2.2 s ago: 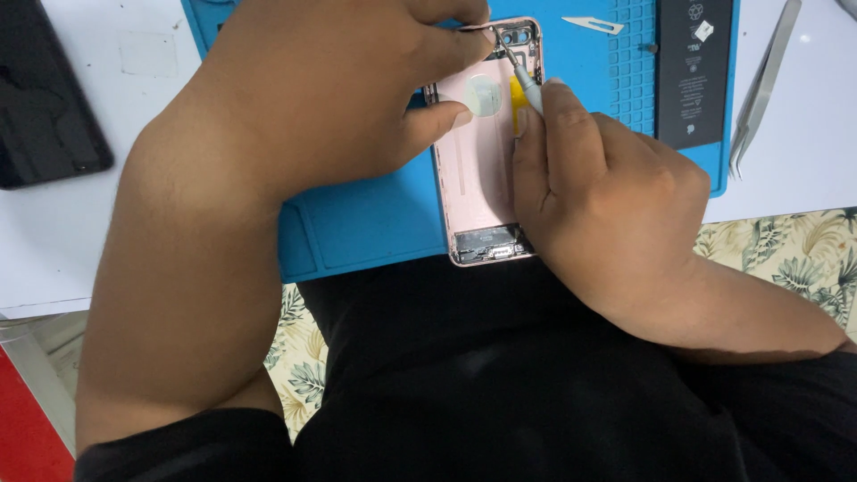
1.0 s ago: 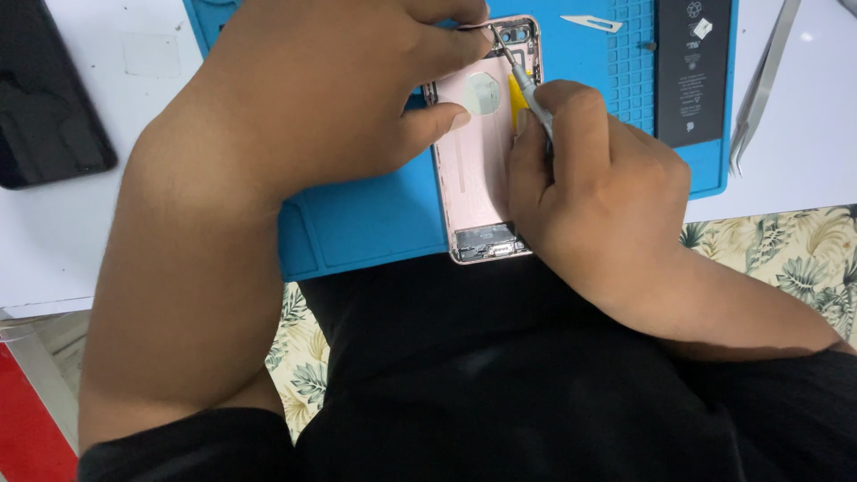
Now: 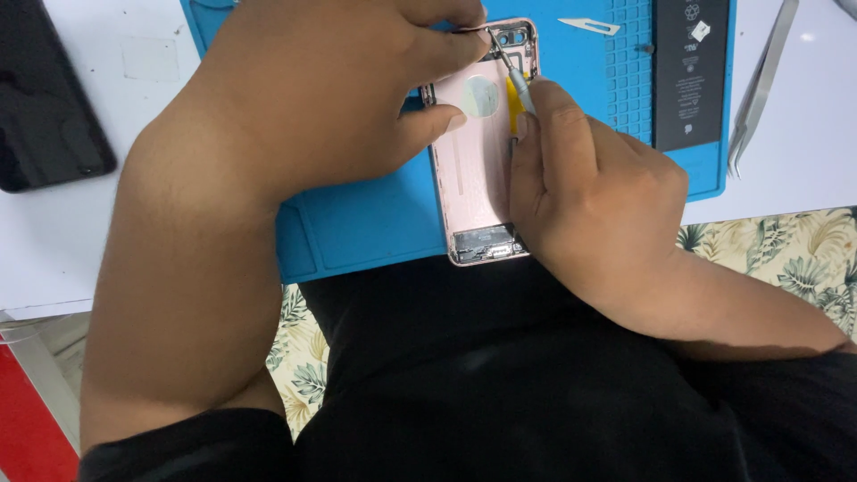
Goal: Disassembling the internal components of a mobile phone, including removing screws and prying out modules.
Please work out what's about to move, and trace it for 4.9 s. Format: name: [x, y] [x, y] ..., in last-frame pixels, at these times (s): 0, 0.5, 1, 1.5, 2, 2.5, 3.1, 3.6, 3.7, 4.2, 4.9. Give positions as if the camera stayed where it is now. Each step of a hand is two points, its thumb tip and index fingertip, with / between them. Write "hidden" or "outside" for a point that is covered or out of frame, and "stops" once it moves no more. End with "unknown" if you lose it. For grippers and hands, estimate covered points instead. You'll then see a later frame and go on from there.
left hand: [444, 109]/[458, 46] [446, 117]/[451, 53] [445, 108]/[451, 48] [445, 112]/[454, 49] [448, 115]/[450, 51] [446, 122]/[450, 48] [445, 122]/[455, 45] [444, 126]/[442, 53] [444, 127]/[450, 49] [447, 121]/[440, 49] [443, 116]/[454, 45]
right hand: [539, 125]/[543, 84] [547, 128]/[543, 77] [538, 125]/[544, 82] [536, 124]/[545, 80] [542, 126]/[543, 80] [548, 122]/[544, 80] [536, 124]/[554, 92] stops

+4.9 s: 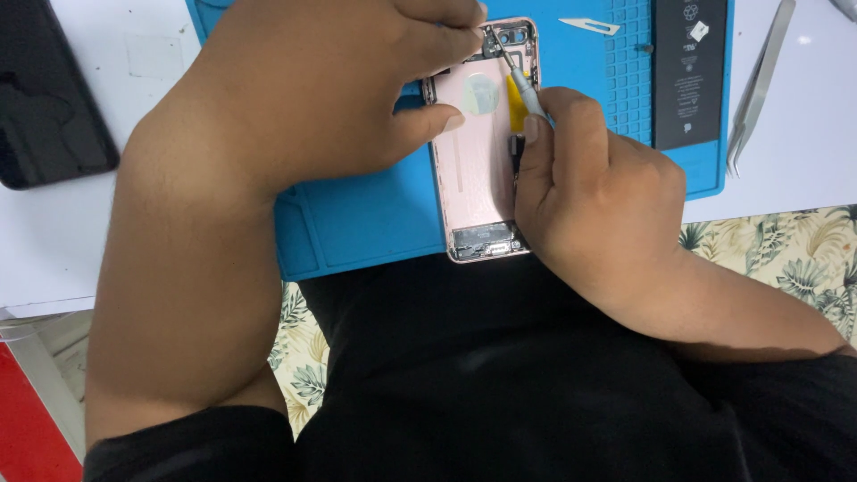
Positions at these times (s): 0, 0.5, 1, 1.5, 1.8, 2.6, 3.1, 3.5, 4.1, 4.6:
pink phone housing: [482, 141] [483, 141] [483, 140] [499, 154] [499, 154] [499, 154] [499, 154] [497, 150] [492, 137] [669, 104]
silver screwdriver with red cap: [534, 106] [536, 108] [549, 118] [637, 147] [657, 183] [644, 145] [757, 40] [795, 21] outside outside
left hand: [446, 115]/[457, 46] [447, 114]/[446, 52] [445, 112]/[445, 53] [520, 81]/outside [530, 95]/[572, 92] [557, 142]/[573, 130] [483, 255]/[585, 237] [438, 230]/[546, 202] [447, 253]/[550, 189] [655, 249]/[718, 59]
right hand: [544, 125]/[552, 96] [543, 125]/[550, 96] [553, 136]/[566, 106] [658, 162]/[643, 131] [668, 189]/[654, 157] [664, 177]/[664, 136] [808, 68]/[803, 31] [849, 50]/[837, 12] outside outside

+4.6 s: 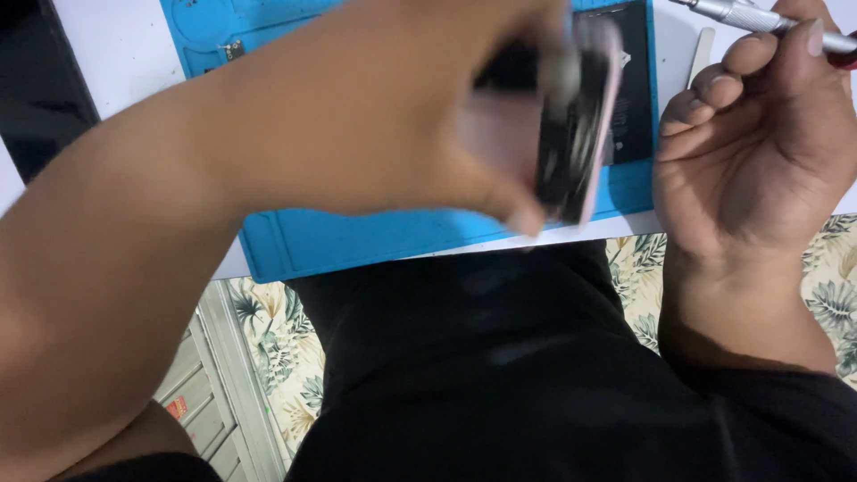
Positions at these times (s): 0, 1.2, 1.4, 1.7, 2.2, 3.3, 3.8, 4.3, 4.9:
pink phone housing: [536, 120] [474, 112] [471, 115] [460, 120] [464, 114] stops
silver screwdriver with red cap: [755, 17] [709, 33] [696, 39] [677, 44] [591, 77] [556, 95] [528, 127] [529, 122] [527, 120]
left hand: [527, 245]/[543, 84] [367, 135]/[429, 169] [362, 152]/[413, 189] [440, 123]/[418, 124] [405, 148]/[405, 86] [412, 139]/[401, 133] [420, 139]/[410, 138] stops
right hand: [806, 36]/[790, 14] [755, 59]/[739, 29] [752, 56]/[726, 32] [724, 60]/[709, 37] [621, 78]/[607, 56] [580, 98]/[586, 66] [512, 130]/[592, 90] [513, 114]/[565, 81] [507, 106]/[534, 75]

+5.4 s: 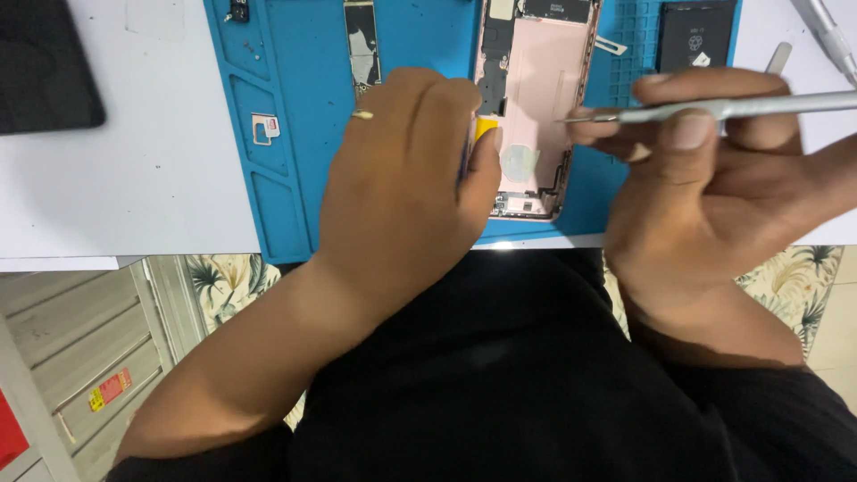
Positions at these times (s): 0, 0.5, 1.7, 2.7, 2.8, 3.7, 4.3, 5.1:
pink phone housing: [530, 102] [525, 104] [545, 55] [583, 69] [586, 73] [588, 68] [582, 66] [576, 64]
silver screwdriver with red cap: [723, 108] [714, 96] [744, 99] [660, 137] [661, 138] [649, 141] [645, 144] [637, 155]
left hand: [484, 132]/[470, 111] [483, 109]/[461, 75] [497, 92]/[484, 22] [531, 132]/[578, 116] [538, 137]/[580, 118] [520, 131]/[579, 122] [516, 125]/[575, 120] [517, 119]/[566, 104]
right hand: [702, 97]/[680, 78] [718, 92]/outside [736, 101]/[765, 60] [618, 137]/[755, 98] [614, 140]/[752, 100] [610, 145]/[756, 101] [607, 150]/[749, 104] [606, 153]/[750, 103]

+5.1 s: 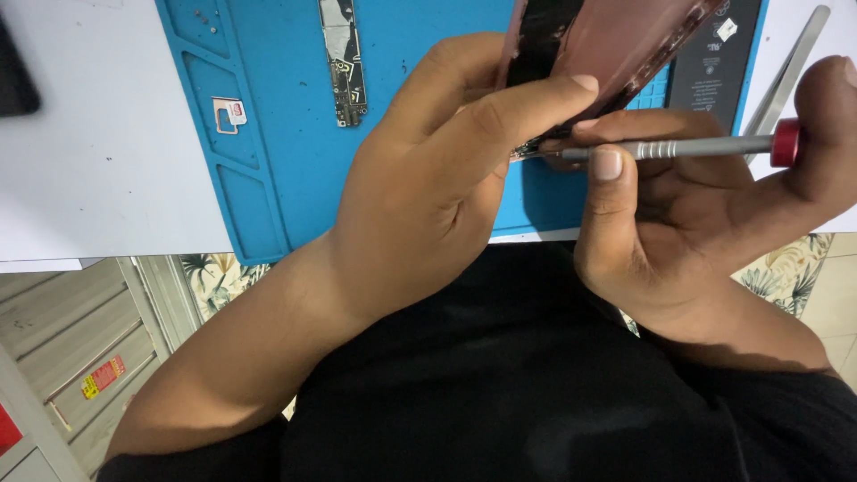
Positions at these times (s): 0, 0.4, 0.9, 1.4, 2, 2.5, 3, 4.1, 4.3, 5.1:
silver screwdriver with red cap: [656, 150] [656, 146] [660, 145] [659, 144] [657, 144] [646, 158] [620, 138] [642, 96] [648, 95] [655, 97]
left hand: [517, 109]/[578, 94] [519, 109]/[574, 95] [527, 113]/[578, 100] [524, 111]/[580, 98] [518, 111]/[576, 98] [519, 111]/[574, 93] [498, 106]/[572, 90] [512, 128]/[574, 66] [510, 131]/[582, 66] [521, 123]/[586, 62]
right hand: [617, 145]/[801, 93] [613, 149]/[800, 99] [601, 153]/[782, 99] [592, 160]/[765, 106] [589, 168]/[769, 108] [580, 168]/[755, 103] [577, 148]/[703, 66] [575, 114]/outside [578, 114]/outside [585, 112]/outside

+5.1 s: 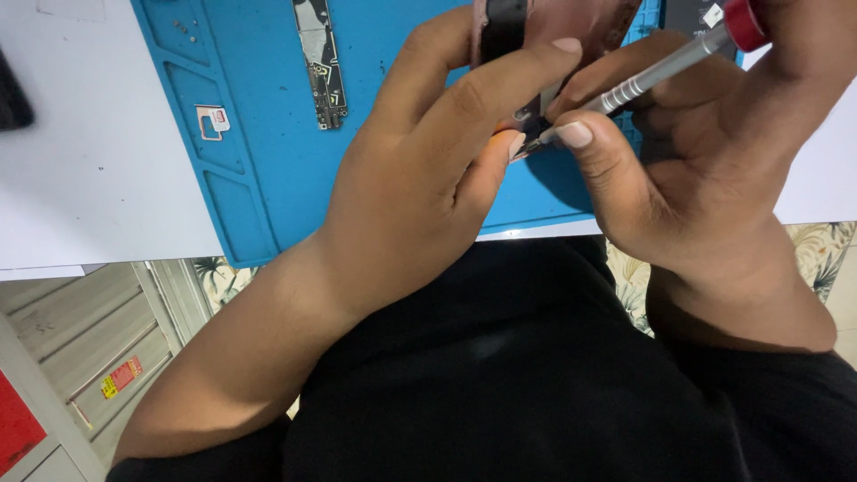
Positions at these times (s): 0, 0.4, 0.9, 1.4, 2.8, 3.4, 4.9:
silver screwdriver with red cap: [629, 90] [632, 90] [634, 88] [634, 87] [589, 119] [613, 95] [622, 94]
left hand: [501, 120]/[554, 57] [509, 123]/[552, 57] [510, 123]/[555, 57] [512, 125]/[555, 60] [504, 125]/[559, 65] [516, 132]/[559, 60] [511, 132]/[555, 61]
right hand: [564, 106]/outside [566, 106]/outside [569, 106]/outside [569, 112]/outside [565, 138]/[612, 19] [579, 115]/outside [586, 116]/outside

